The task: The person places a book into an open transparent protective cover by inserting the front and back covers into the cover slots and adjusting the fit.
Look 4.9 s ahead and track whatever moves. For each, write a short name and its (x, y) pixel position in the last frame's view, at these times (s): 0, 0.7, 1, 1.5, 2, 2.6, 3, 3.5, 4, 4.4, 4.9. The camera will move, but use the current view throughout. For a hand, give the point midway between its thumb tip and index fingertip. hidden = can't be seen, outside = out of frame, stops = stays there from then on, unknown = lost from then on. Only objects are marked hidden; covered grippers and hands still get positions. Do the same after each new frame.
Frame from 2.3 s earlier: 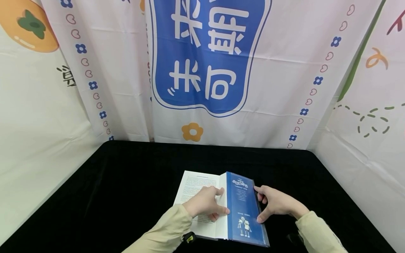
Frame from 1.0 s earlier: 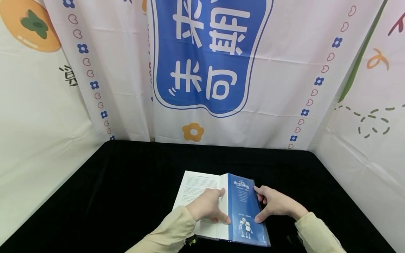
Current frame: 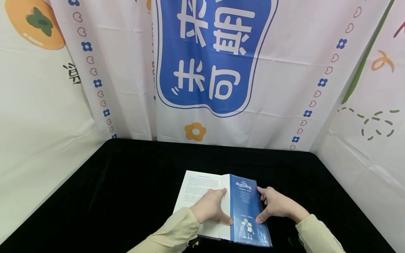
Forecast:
blue paperback book in a transparent cover: (226, 208) (226, 208) (226, 208) (226, 208) (226, 207) (226, 207) (226, 204) (224, 203) (223, 203) (220, 203) (218, 202)
left hand: (223, 205) (223, 205) (223, 205) (223, 205) (223, 205) (223, 205) (223, 203) (221, 198) (229, 192) (243, 199) (247, 206)
right hand: (251, 202) (256, 194) (256, 193) (255, 193) (253, 192) (254, 192) (253, 185) (251, 182) (248, 181) (246, 184) (244, 185)

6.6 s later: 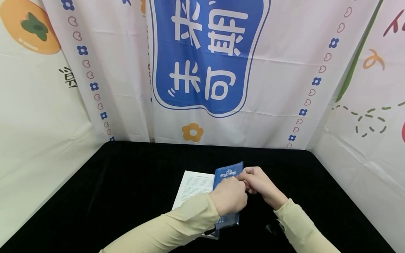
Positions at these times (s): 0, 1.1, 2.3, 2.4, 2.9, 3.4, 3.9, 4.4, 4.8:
blue paperback book in a transparent cover: (211, 201) (212, 201) (223, 201) (222, 201) (220, 203) stops
right hand: (236, 180) (234, 170) (232, 179) (231, 182) (230, 190) (233, 195) (236, 198) stops

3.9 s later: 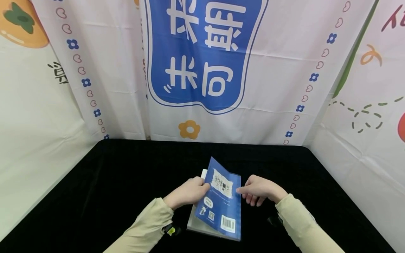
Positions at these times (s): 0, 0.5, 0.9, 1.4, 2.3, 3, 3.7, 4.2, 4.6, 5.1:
left hand: (204, 189) (201, 190) (197, 192) (197, 198) (199, 203) (198, 189) (193, 177) (197, 179) (202, 178) (203, 178)
right hand: (235, 195) (234, 194) (233, 195) (232, 195) (231, 193) (232, 192) (241, 183) (240, 182) (237, 182) (233, 182)

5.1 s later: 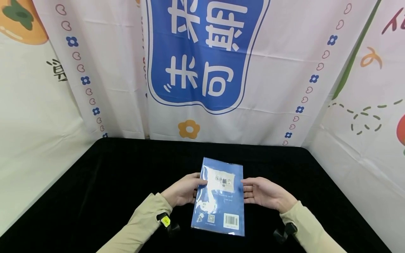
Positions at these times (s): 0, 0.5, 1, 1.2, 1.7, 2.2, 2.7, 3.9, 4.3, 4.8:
blue paperback book in a transparent cover: (220, 195) (222, 195) (223, 195) (224, 194) (225, 194) (224, 191) (223, 187) (224, 182) (226, 179) (223, 173)
left hand: (203, 178) (202, 177) (203, 178) (203, 178) (203, 178) (203, 174) (202, 169) (202, 164) (204, 165) (213, 177)
right hand: (232, 182) (231, 182) (231, 182) (231, 183) (232, 184) (231, 181) (232, 175) (235, 170) stops

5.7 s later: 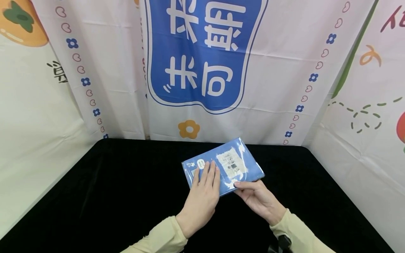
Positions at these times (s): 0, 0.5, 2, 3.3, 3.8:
blue paperback book in a transparent cover: (223, 169) (223, 170) (229, 166) (236, 165) (236, 165)
left hand: (211, 182) (212, 178) (212, 178) (219, 172) (219, 173)

